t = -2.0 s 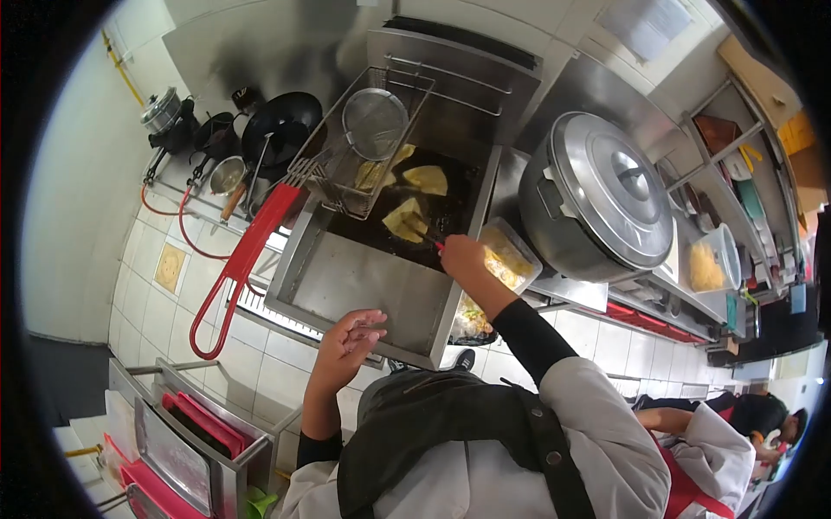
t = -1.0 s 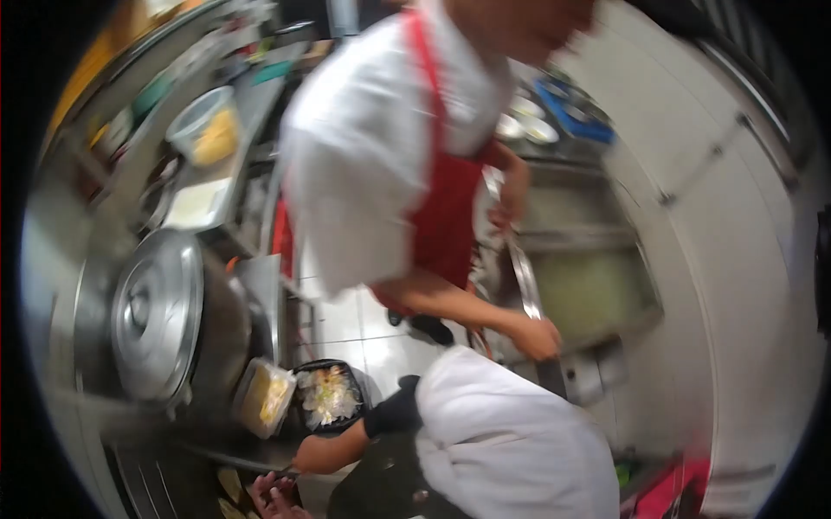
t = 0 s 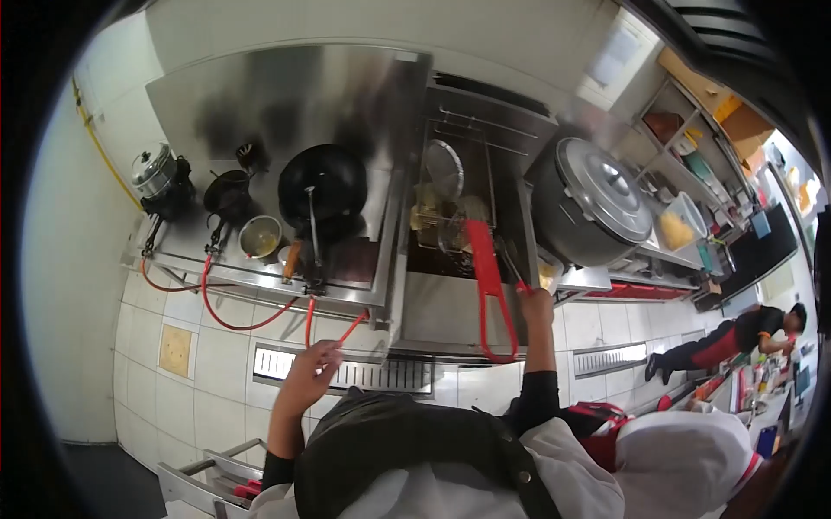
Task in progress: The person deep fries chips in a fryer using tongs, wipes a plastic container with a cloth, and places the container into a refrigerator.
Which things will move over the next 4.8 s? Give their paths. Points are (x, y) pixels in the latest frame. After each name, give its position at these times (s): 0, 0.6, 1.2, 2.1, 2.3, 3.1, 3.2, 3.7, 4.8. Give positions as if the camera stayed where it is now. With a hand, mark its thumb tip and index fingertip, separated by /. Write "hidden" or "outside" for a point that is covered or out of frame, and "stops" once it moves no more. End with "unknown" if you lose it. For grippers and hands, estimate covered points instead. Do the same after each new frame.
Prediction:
red-handled metal tongs: (514, 271) (458, 283) (414, 320) (430, 335) (456, 334) (580, 296) (594, 291) (624, 316) (621, 300)
left hand: (339, 362)/(342, 350) (247, 269)/(255, 258) (269, 283)/(287, 277) (299, 286)/(322, 283) (341, 309)/(364, 301) (586, 363)/(592, 356) (597, 343)/(602, 338) (594, 290)/(593, 290) (552, 265)/(548, 259)
right hand: (521, 291)/(531, 297) (448, 317)/(452, 323) (391, 338)/(390, 340) (408, 352)/(409, 352) (449, 356)/(451, 361) (590, 322)/(577, 327) (604, 315)/(592, 319) (627, 325)/(620, 331) (627, 309)/(624, 316)

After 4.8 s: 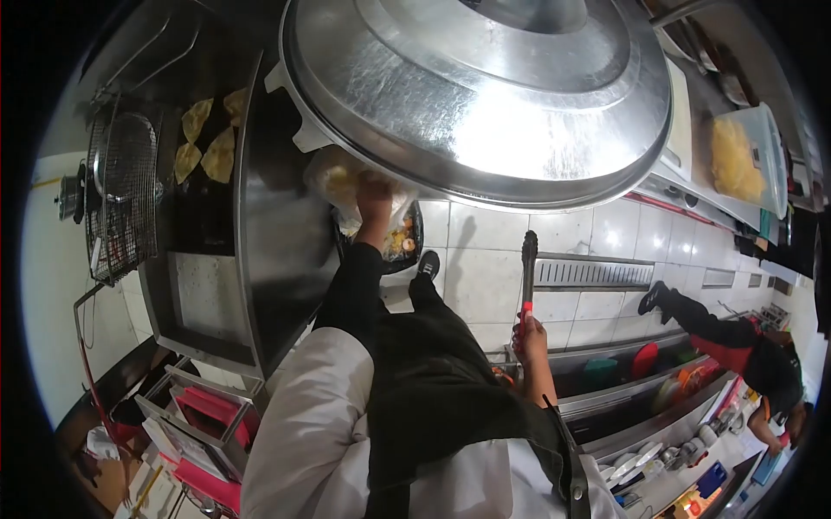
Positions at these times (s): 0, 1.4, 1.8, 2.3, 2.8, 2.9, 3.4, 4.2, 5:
red-handled metal tongs: (528, 282) (516, 280) (515, 266) (492, 297) (453, 334) (421, 339) (163, 262) (172, 263) (165, 260)
triangular yellow wonton chip: hidden hidden (332, 198) (150, 244) (138, 260) (138, 260) (132, 279) (142, 295) (158, 279)
left hand: (387, 183)/(378, 172) (385, 182)/(375, 179) (339, 195)/(333, 192) (144, 238)/(146, 240) (239, 332)/(242, 308) (240, 357)/(243, 333) (175, 387)/(169, 374) (168, 399)/(161, 387) (167, 421)/(171, 400)
right hand: (529, 312)/(519, 318) (521, 300)/(515, 308) (519, 297)/(514, 305) (493, 325)/(488, 334) (463, 372)/(464, 381) (442, 391)/(447, 393) (178, 276)/(186, 261) (191, 278)/(195, 261) (208, 289)/(209, 278)

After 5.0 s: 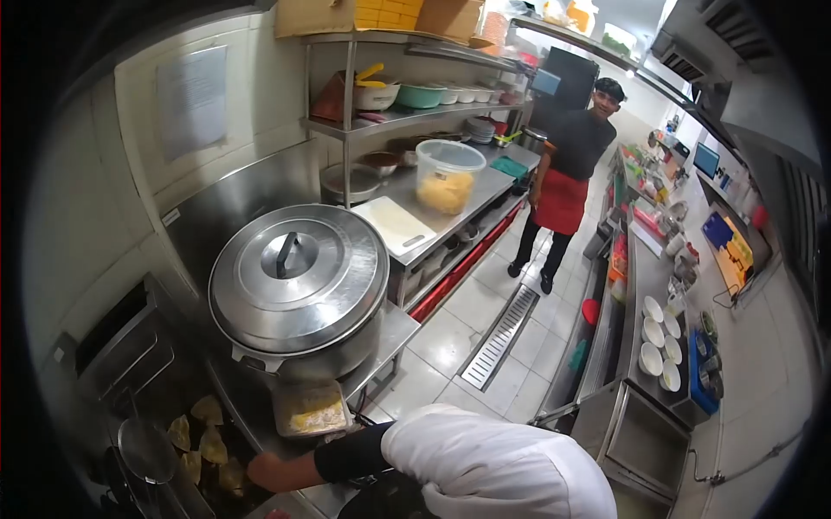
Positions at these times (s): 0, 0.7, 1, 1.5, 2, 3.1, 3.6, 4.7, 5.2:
red-handled metal tongs: (229, 474) (226, 460) (228, 476) (236, 496) (235, 491) (218, 481) outside (519, 399) hidden
triangular yellow wonton chip: (232, 476) (197, 496) (202, 493) (216, 499) (234, 494) (249, 470) stops
left hand: outside/(280, 512) outside outside outside outside outside outside (338, 418)/(339, 420) (340, 435)/(322, 428)
right hand: (269, 480)/(266, 474) (257, 463)/(257, 457) (251, 473)/(250, 469) (257, 490)/(253, 486) (257, 493)/(254, 485) (234, 480)/(239, 469) outside/(182, 510) (524, 401)/(524, 393) (449, 413)/(444, 408)

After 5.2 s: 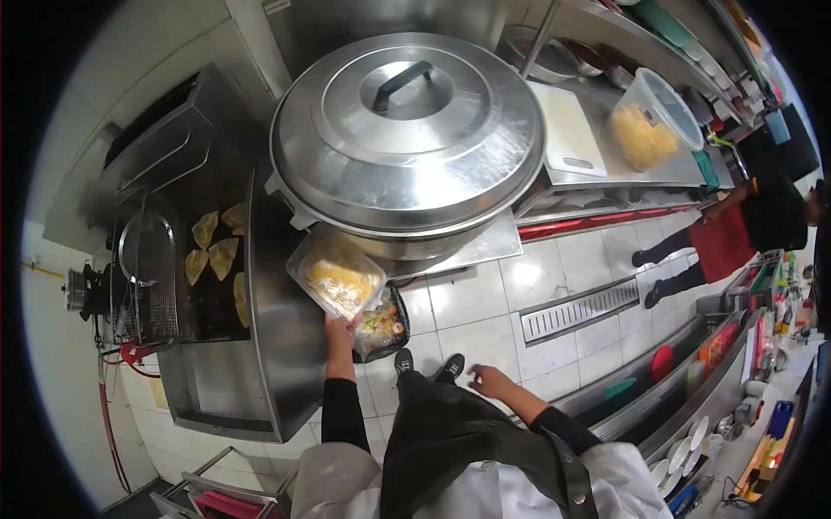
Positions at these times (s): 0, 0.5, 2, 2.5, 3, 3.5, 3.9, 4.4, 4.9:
clear rectangular plastic container: (336, 275) (356, 371) (692, 171) (682, 161) stops
translucent plastic lid: hidden (345, 275) (741, 281) (749, 238) (762, 233) (761, 245) (746, 206) (734, 188) (733, 172)
white paper sheet with writing: hidden (344, 270) (741, 281) (748, 239) (757, 234) (759, 246) (750, 210) (714, 161) (708, 157)
left hand: (347, 323)/(335, 303) (358, 422)/(351, 400) (708, 185)/(704, 174) (698, 171)/(695, 160) (767, 227)/(762, 219) (760, 226)/(758, 228) (746, 193)/(743, 191) (744, 200)/(740, 198) (742, 179)/(738, 178)
right hand: (469, 384)/(470, 373) (370, 294)/(377, 299) (741, 310)/(740, 308) (753, 264)/(751, 260) (761, 248)/(759, 242) (764, 255)/(763, 255) (758, 218)/(756, 216) (717, 145)/(714, 141) (711, 170)/(708, 151)

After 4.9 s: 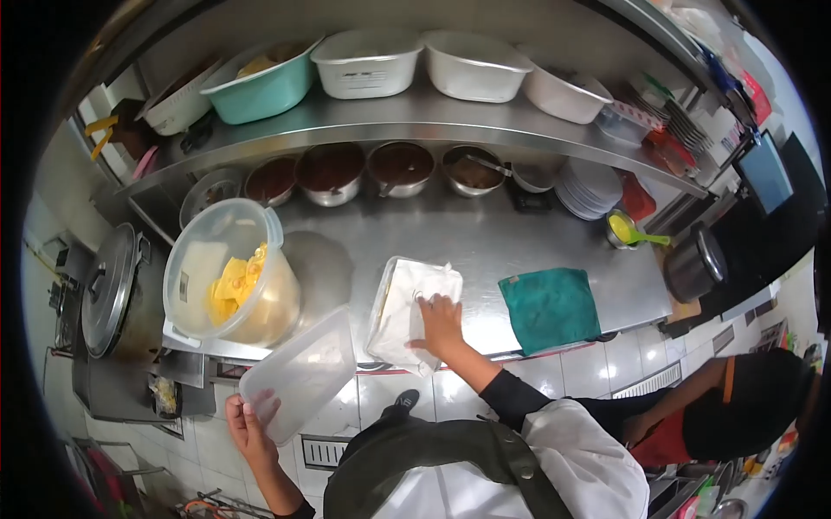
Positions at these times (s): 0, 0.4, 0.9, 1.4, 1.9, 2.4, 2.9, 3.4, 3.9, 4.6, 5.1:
clear rectangular plastic container: (409, 313) (409, 313) (409, 313) (411, 315) (411, 316) (407, 322) (426, 308) (433, 307) (434, 297) (423, 293) (433, 296)
translucent plastic lid: (299, 378) (339, 368) (409, 324) (417, 315) (415, 309) (416, 310) (434, 296) (442, 294) (443, 287) (437, 293) (459, 315)
green cloth: (549, 309) (549, 309) (549, 309) (549, 309) (549, 309) (549, 309) (552, 309) (451, 284) (453, 321) (576, 309) (568, 324)
left hand: (246, 405)/(248, 398) (269, 393)/(271, 384) (416, 385)/(418, 374) (413, 369)/(414, 356) (376, 318)/(372, 326) (399, 247)/(395, 257) (393, 250)/(391, 262) (413, 245)/(418, 245) (411, 245)/(412, 249) (406, 248)/(407, 248) (410, 293)/(414, 278)
right hand: (414, 341)/(423, 297) (399, 338)/(404, 286) (470, 301)/(460, 298) (447, 327)/(457, 313) (443, 327)/(454, 314) (454, 259)/(457, 267) (537, 292)/(558, 289) (436, 267)/(444, 255) (440, 330)/(431, 316) (541, 322)/(567, 312) (457, 481)/(450, 484)

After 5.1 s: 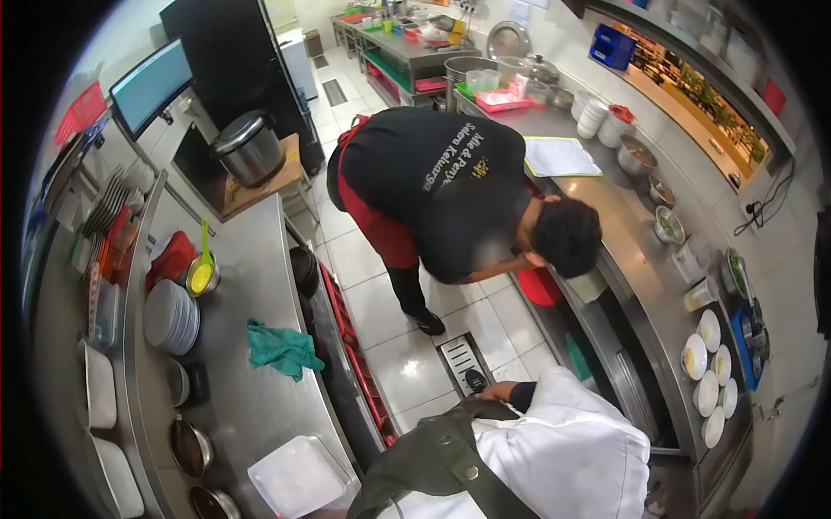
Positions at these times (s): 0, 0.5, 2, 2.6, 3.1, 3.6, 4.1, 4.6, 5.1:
clear rectangular plastic container: (301, 479) (302, 469) (290, 257) (301, 172) (300, 178) (299, 183) (298, 187) (307, 164) (299, 115)
translucent plastic lid: (299, 477) (300, 467) (289, 256) (300, 171) (299, 177) (297, 181) (296, 185) (305, 164) (297, 115)
left hand: outside (272, 490)/(269, 488) (252, 297)/(259, 300) (267, 189)/(279, 188) (456, 221)/(469, 218) (455, 177)/(464, 172) (297, 192)/(305, 200) (299, 170)/(310, 177) (293, 123)/(299, 131)
right hand: (474, 398)/(482, 399) (463, 390)/(464, 388) (332, 230)/(331, 230) (364, 159)/(376, 153) (423, 234)/(431, 230) outside (464, 235)/(468, 236) (414, 219)/(416, 232) (343, 78)/(337, 82)

